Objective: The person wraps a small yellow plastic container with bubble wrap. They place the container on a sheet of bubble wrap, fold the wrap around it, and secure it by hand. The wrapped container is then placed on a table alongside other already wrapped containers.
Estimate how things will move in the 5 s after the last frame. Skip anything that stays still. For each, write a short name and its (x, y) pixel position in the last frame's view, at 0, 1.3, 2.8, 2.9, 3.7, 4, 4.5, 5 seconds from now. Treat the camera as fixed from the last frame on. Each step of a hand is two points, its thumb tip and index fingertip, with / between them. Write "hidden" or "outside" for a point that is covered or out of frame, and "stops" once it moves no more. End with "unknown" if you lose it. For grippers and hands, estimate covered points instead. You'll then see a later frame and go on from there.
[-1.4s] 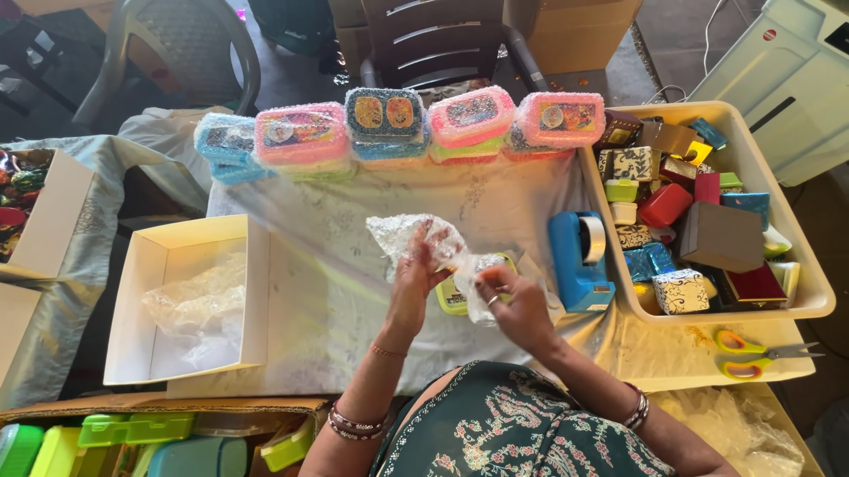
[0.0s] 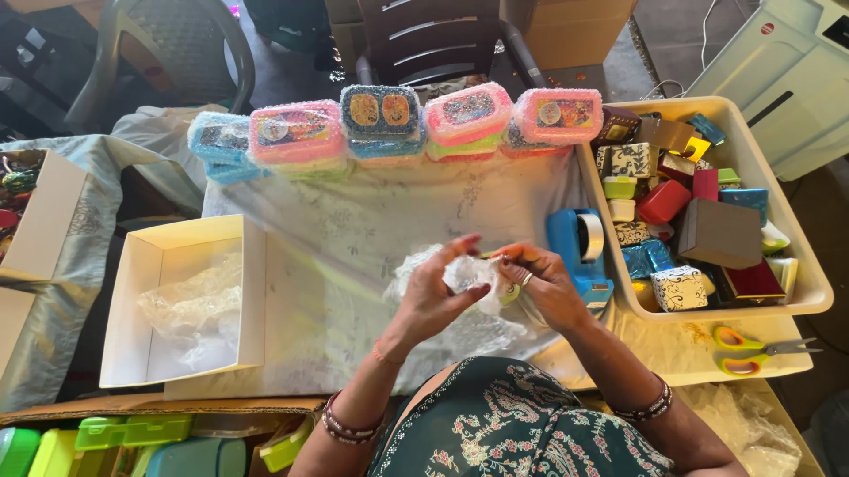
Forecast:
clear bubble wrap sheet: (458, 278) (463, 295) (488, 267) (491, 269) (428, 281) (385, 292) (375, 294) (382, 295)
yellow plastic container with cartoon lid: (494, 281) (494, 281) (494, 281) (494, 281) (494, 281) (472, 283) (476, 268) (477, 261)
left hand: (488, 287)/(478, 241) (462, 273)/(463, 254) (430, 262)/(418, 213) (440, 264)/(420, 217) (415, 277)/(408, 282) (385, 271)/(377, 280) (388, 273)/(378, 271) (388, 269)/(377, 269)
right hand: (507, 267)/(496, 262) (500, 272)/(487, 282) (569, 225)/(561, 227) (560, 227)/(553, 229) (508, 239)/(491, 247) (465, 312)/(454, 269) (499, 262)/(502, 239) (488, 264)/(484, 259)

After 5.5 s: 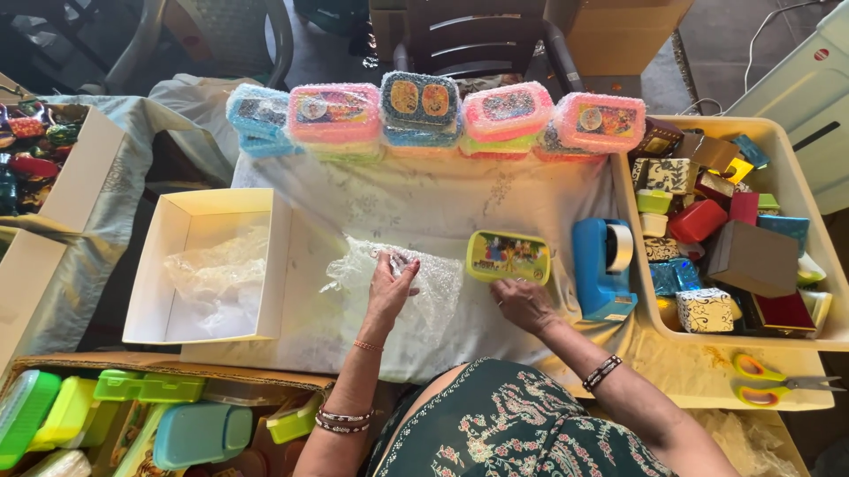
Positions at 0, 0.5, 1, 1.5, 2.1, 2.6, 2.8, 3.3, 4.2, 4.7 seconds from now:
clear bubble wrap sheet: (405, 281) (421, 266) (467, 245) (421, 268) (430, 277) (451, 283) (460, 291) (465, 293) (469, 298) (469, 298)
yellow plastic container with cartoon lid: (508, 257) (515, 222) stops
left hand: (416, 260)/(406, 260) (471, 271)/(447, 250) (418, 253)/(416, 234) (394, 277)/(378, 254) (438, 322)/(430, 283) (470, 305)/(472, 289) (453, 291)/(450, 264) (457, 307)/(455, 277) (453, 304)/(450, 278) (449, 306)/(445, 280)
right hand: (493, 293)/(497, 293) (460, 303)/(467, 264) (520, 252)/(511, 246) (467, 321)/(461, 296) (494, 309)/(488, 306) (491, 281)/(491, 265) (491, 331)/(482, 296) (494, 326)/(494, 300) (699, 353)/(729, 343) (698, 337)/(712, 332)

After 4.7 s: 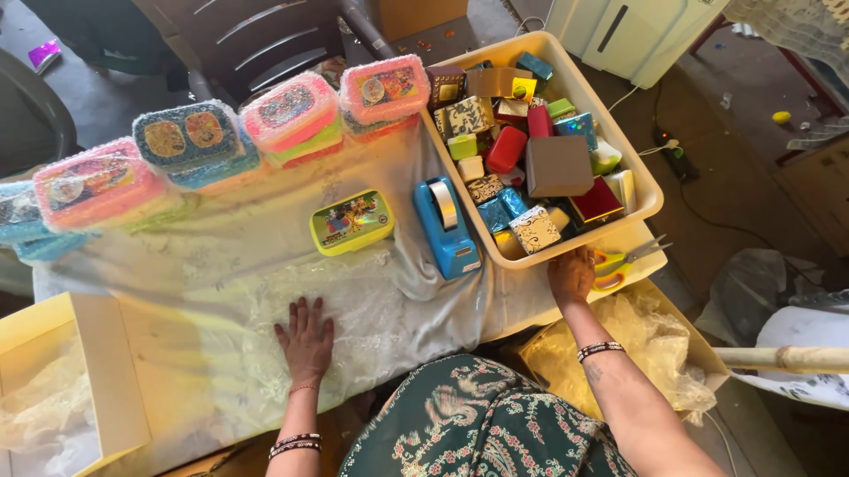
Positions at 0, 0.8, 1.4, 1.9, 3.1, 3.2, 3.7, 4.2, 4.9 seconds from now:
yellow-handled scissors: (621, 261) (621, 246) (626, 245) (623, 253) stops
right hand: (556, 255)/(564, 246) (606, 272)/(609, 257) (586, 264)/(584, 241) (554, 260)/(556, 253) (571, 261)/(569, 255) (552, 267)/(551, 259) (318, 326)/(313, 335) (332, 303)/(336, 299) (387, 321)/(379, 300)

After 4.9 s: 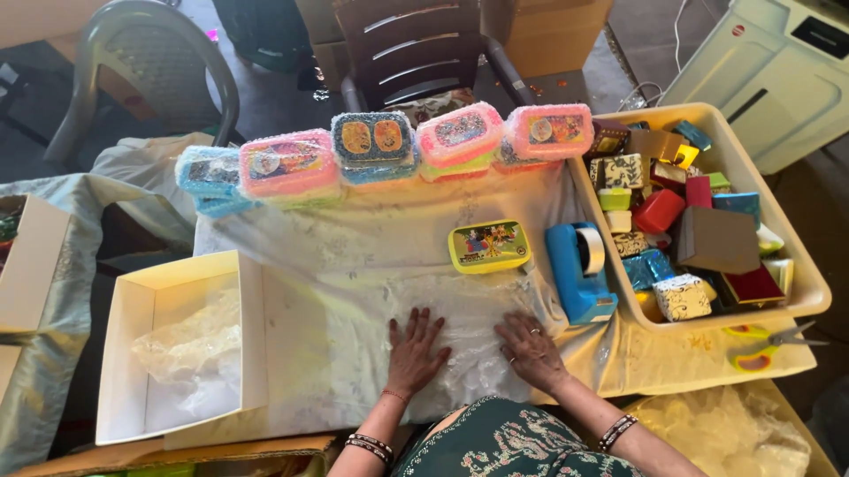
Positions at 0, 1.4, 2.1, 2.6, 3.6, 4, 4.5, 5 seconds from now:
clear bubble wrap sheet: (462, 331) (462, 331) (462, 331) (462, 331) (462, 331) (475, 320) (475, 305) (480, 296)
yellow plastic container with cartoon lid: (488, 246) (488, 246) (490, 257) (489, 278) (474, 317) (473, 319) (475, 325) (467, 328)
left hand: (448, 349)/(440, 317) (450, 345)/(439, 314) (452, 348)/(441, 316) (443, 338)/(438, 313) (476, 345)/(465, 297) (478, 353)/(476, 298) (478, 360)/(478, 305) (452, 321)/(443, 290)
right hand: (503, 350)/(498, 327) (498, 291)/(501, 288) (491, 273)/(495, 227) (509, 296)/(509, 253) (504, 295)/(506, 275) (497, 287)/(495, 269) (506, 248)/(510, 248) (468, 344)/(466, 302)

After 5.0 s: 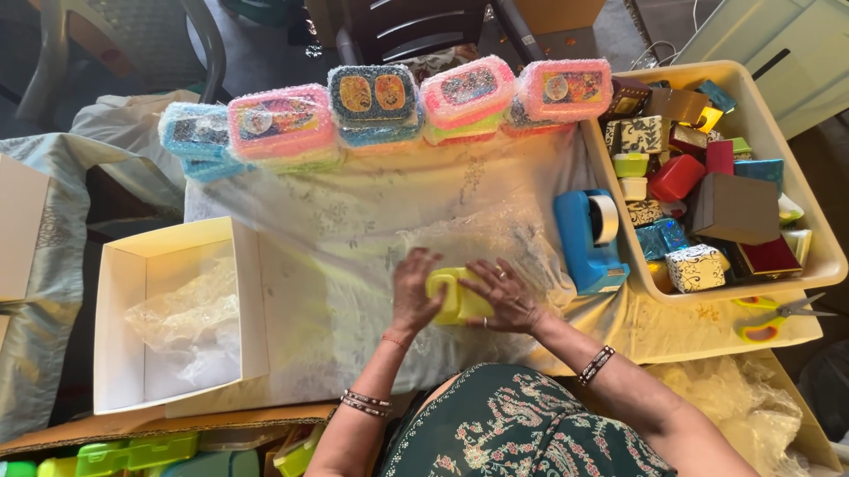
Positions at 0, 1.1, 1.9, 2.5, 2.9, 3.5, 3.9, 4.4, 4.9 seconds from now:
yellow plastic container with cartoon lid: (464, 295) (468, 281) stops
left hand: (449, 288)/(441, 256) (409, 293)/(426, 278) (462, 299)/(473, 278) (466, 299)/(472, 278) (463, 339)/(460, 314) (469, 314)/(460, 296) (466, 320)/(465, 311) (439, 280)/(432, 269) (474, 314)/(470, 303)
right hand: (465, 311)/(465, 268) (473, 312)/(466, 263) (521, 358)/(511, 328) (499, 274)/(504, 268) stops

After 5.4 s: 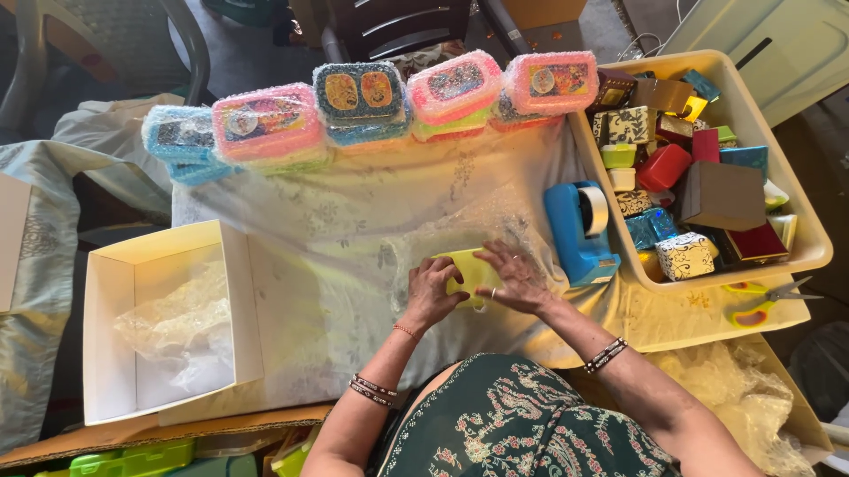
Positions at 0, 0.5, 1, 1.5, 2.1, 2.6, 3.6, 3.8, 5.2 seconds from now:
left hand: (464, 297)/(458, 282) (452, 239)/(441, 213) (475, 252)/(470, 247) (474, 303)/(472, 264) (472, 301)/(471, 277) (472, 302)/(470, 280) (473, 302)/(466, 280) (474, 301)/(467, 281) (471, 296)/(476, 278)
right hand: (477, 281)/(479, 251) (473, 300)/(472, 257) (472, 301)/(473, 256) (474, 305)/(477, 250) (481, 288)/(494, 258) (488, 316)/(478, 269) (485, 286)/(487, 275) (482, 293)/(487, 275) (504, 260)/(504, 253)

